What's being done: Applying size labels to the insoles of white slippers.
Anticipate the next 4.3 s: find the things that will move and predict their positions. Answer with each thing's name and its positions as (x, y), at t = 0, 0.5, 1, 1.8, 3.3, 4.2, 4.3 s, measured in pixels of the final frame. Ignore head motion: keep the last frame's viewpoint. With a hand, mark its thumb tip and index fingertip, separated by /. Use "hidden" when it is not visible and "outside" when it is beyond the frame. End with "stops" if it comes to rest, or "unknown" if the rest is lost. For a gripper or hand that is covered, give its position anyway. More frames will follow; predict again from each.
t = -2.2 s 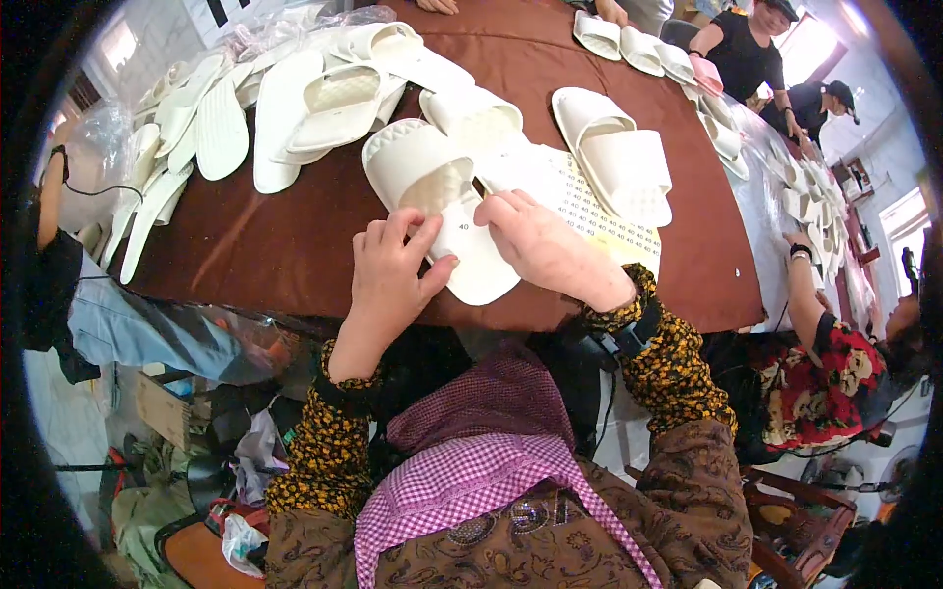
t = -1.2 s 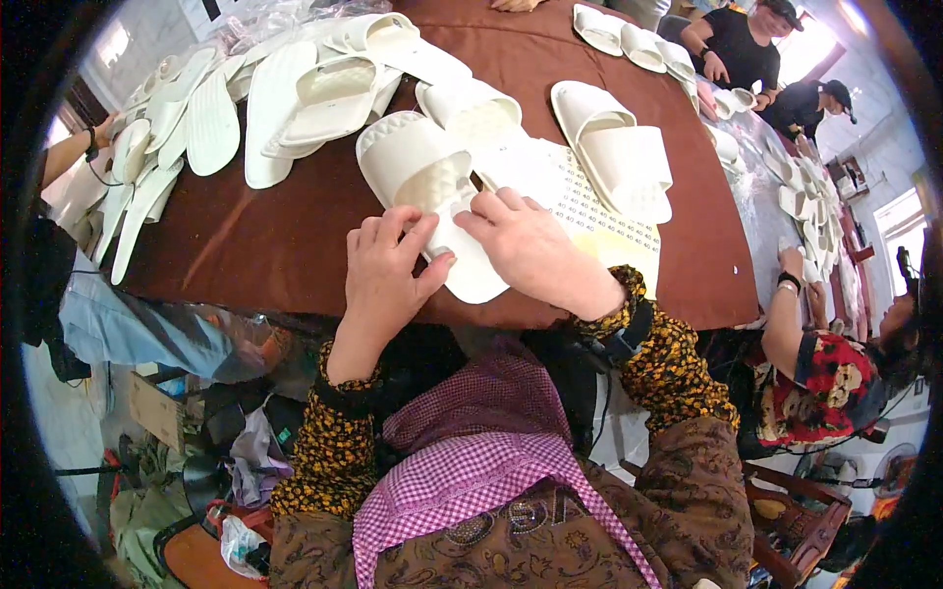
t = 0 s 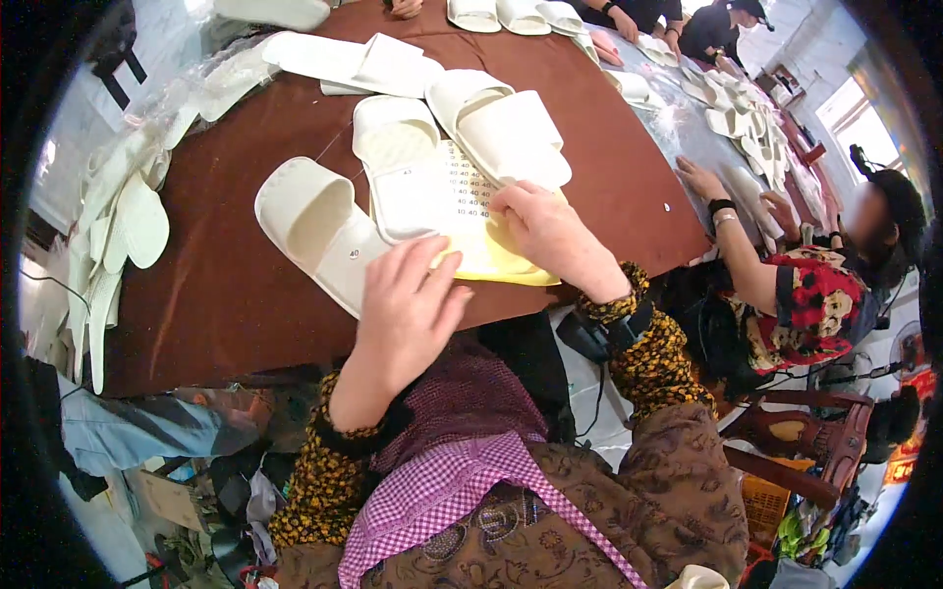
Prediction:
left hand: (452, 292)/(449, 254) (487, 293)/(476, 247) (489, 294)/(478, 250) unknown
right hand: (506, 212)/(499, 208) (494, 224)/(491, 203) (493, 225)/(493, 210) (497, 224)/(490, 211) (516, 269)/(507, 241) (561, 259)/(563, 248) (563, 253)/(566, 243)

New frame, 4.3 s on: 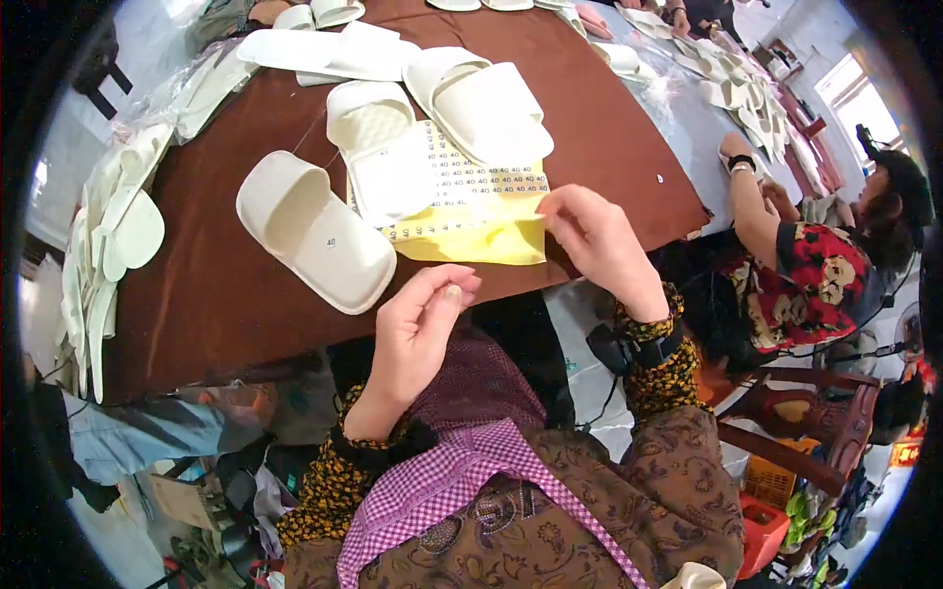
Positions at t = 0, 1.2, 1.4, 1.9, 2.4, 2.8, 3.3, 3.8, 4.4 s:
yellow sheet of size labels: (469, 216) (466, 265) (468, 267) (470, 271) (471, 279) (484, 286) (483, 290) (482, 269) (467, 211)
left hand: (451, 287)/(466, 269) (447, 290)/(456, 253) (446, 291)/(461, 259) (448, 293)/(463, 262) (453, 305)/(460, 275) (414, 324)/(455, 292) (425, 286)/(463, 275) (444, 292)/(453, 281) (412, 320)/(413, 294)
right hand: (547, 229)/(549, 218) (477, 255)/(472, 237) (478, 261)/(471, 238) (482, 262)/(473, 239) (474, 261)/(470, 246) (480, 274)/(478, 260) (483, 279)/(480, 269) (506, 246)/(503, 229) (343, 238)/(333, 229)

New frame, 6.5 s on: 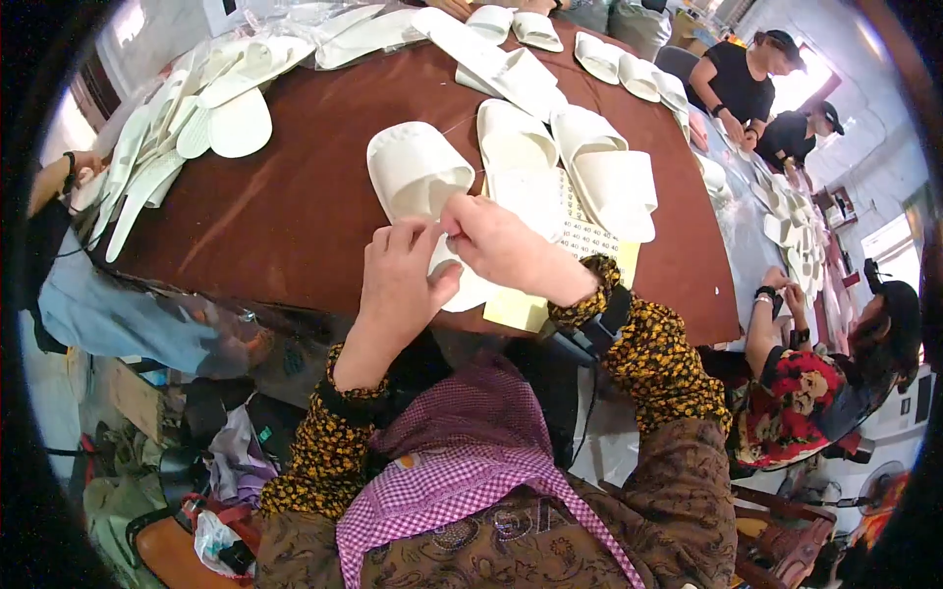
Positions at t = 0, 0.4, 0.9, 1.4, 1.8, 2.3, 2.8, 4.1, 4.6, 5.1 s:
white slipper: (430, 206) (432, 207) (430, 203) (433, 202) (431, 200) (428, 206) (428, 203) (430, 204) (433, 200) (443, 167)
white slipper: (520, 166) (520, 166) (520, 166) (520, 166) (520, 166) (520, 166) (520, 166) (495, 170) (501, 164) (517, 140)
left hand: (449, 270)/(442, 226) (448, 271)/(443, 228) (434, 272)/(431, 233) (431, 271)/(424, 232) (434, 266)/(429, 228) (436, 261)/(436, 226) (391, 260)/(387, 239) (444, 265)/(455, 268) (446, 265)/(455, 264) (473, 266)/(477, 261)
right hand: (458, 236)/(455, 223) (469, 232)/(465, 221) (484, 335)/(477, 336) (482, 331)/(495, 315) (480, 315)/(467, 284) (491, 303)/(474, 270) (492, 294)/(492, 274) (517, 222)/(524, 191) (505, 225)/(496, 202) (505, 231)/(496, 209)

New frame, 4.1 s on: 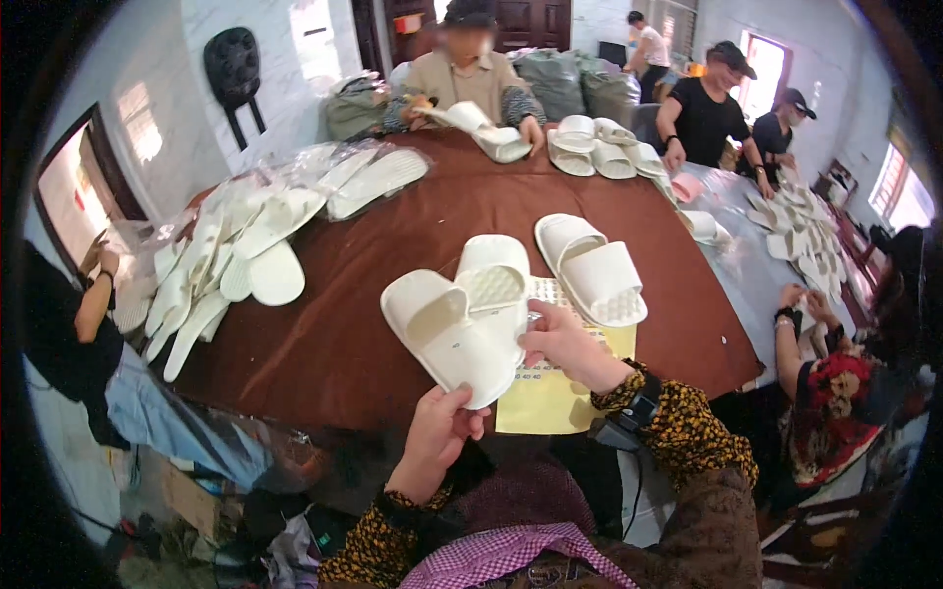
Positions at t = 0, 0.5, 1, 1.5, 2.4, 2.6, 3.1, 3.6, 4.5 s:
white slipper: (445, 336) (449, 331) (453, 305) (481, 346) (680, 229) (677, 257) (646, 258) stops
white slipper: (495, 294) (499, 290) (507, 268) (536, 268) (713, 265) (708, 283) (681, 278) stops
white slipper: (273, 269) (273, 269) (273, 269) (273, 269) (273, 269) (273, 269) (273, 269) (273, 269) (358, 284)
white slipper: (237, 275) (237, 275) (237, 275) (237, 275) (237, 275) (237, 275) (237, 275) (237, 275) (290, 286)
left hand: (465, 384)/(475, 385) (467, 384)/(475, 381) (485, 383)/(490, 377) (499, 394)/(507, 385) (481, 372)/(479, 368) (488, 374)/(486, 368) (484, 371)/(484, 366) (280, 295)/(284, 297) (312, 320)/(315, 305)
right hand: (519, 337)/(525, 306) (507, 343)/(500, 323) (505, 350)/(498, 331) (578, 341)/(563, 316) (726, 286)/(722, 272) (716, 297)/(718, 285) (711, 299)/(707, 283) (724, 303)/(719, 296) (722, 305)/(716, 301)

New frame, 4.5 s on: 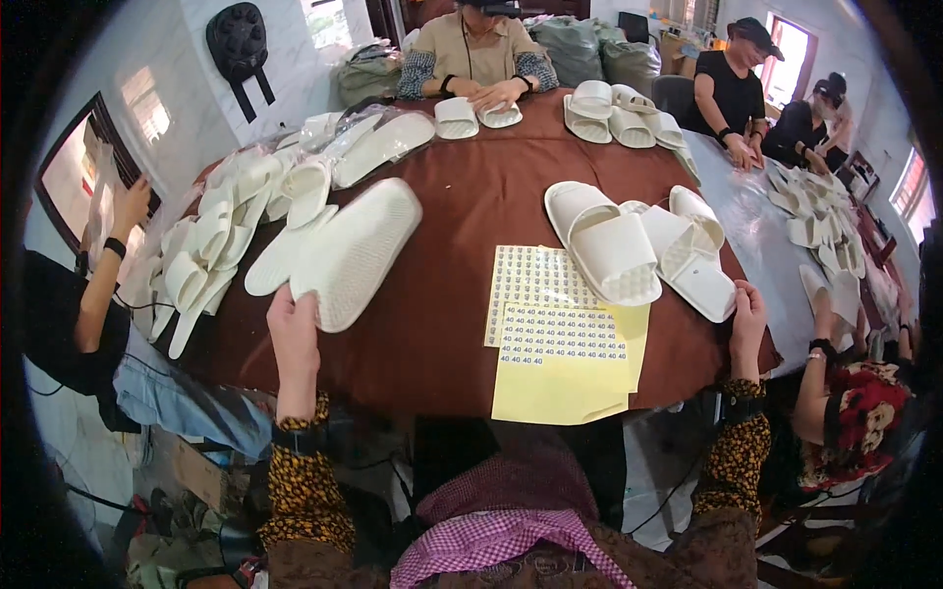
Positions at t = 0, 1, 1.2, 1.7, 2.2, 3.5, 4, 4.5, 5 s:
yellow sheet of size labels: (561, 361) (561, 361) (561, 361) (561, 361) (561, 361) (561, 361) (561, 361) (576, 386) (589, 388)
white slipper: (358, 253) (338, 273) (340, 276) (346, 259) (535, 297) (522, 314) (470, 311) (405, 292) (404, 296)
white slipper: (287, 258) (414, 312) (414, 312) (414, 312) (414, 312) (417, 308) (411, 329) (443, 343) (447, 334)
left hand: (309, 291)/(313, 276) (296, 326)/(280, 309) (308, 323)/(308, 313) (288, 276)/(284, 259) (482, 394)/(500, 376) (388, 347)/(376, 291) (391, 345)/(393, 303) (373, 350)/(374, 330) (471, 432)/(465, 398)
right hand: (741, 289)/(735, 284) (742, 287)/(736, 282) (742, 287)/(736, 282) (742, 288)/(736, 283) (742, 288)/(736, 283) (537, 328)/(534, 305) (524, 281)/(530, 294) (446, 290)/(442, 273) (602, 323)/(599, 308)

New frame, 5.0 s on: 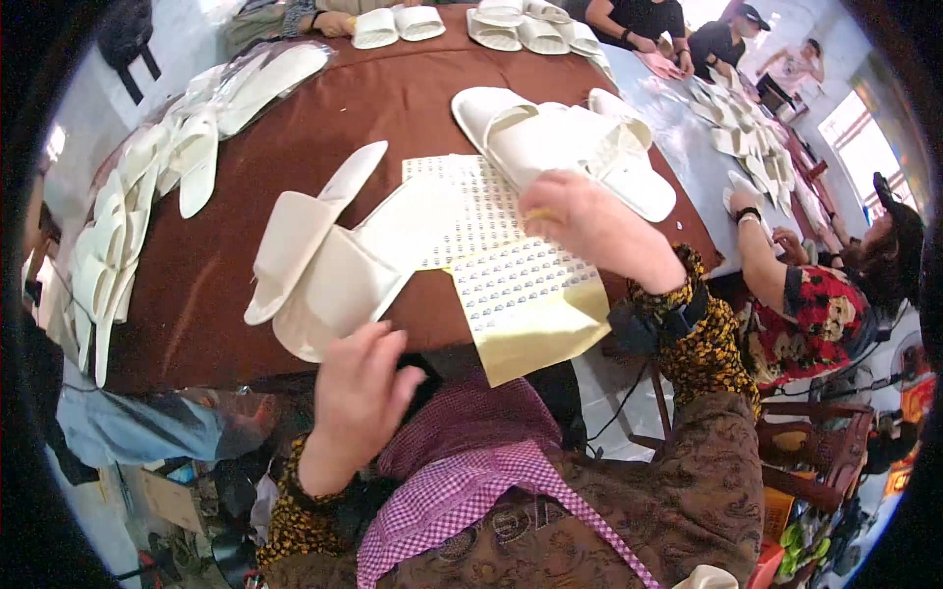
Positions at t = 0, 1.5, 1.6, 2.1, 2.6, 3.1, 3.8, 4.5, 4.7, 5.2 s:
yellow sheet of size labels: (528, 302) (523, 254) stops
white slipper: (309, 231) (309, 231) (309, 231) (309, 231) (298, 253) (313, 212) (366, 228) (347, 226) (348, 226) (389, 174)
white slipper: (361, 268) (373, 262) (363, 270) (347, 308) (325, 341) (312, 339) (328, 324) (329, 320) (328, 321) (337, 313)
left hand: (411, 375)/(396, 337) (387, 303)/(382, 265) (381, 309)/(373, 293) (357, 353)/(352, 340) (333, 375)/(317, 371) (314, 368)/(262, 328) (303, 352)/(253, 308) (300, 344)/(251, 307) (300, 346)/(250, 308) (298, 335)/(255, 292)
right hand: (534, 228)/(529, 212) (576, 218)/(580, 209) (593, 214)/(595, 207) (553, 145)/(547, 123) (391, 229)/(351, 204) (380, 199)/(383, 182) (426, 212)/(415, 175) (457, 301)/(393, 233) (465, 291)/(394, 240) (480, 194)/(440, 143)

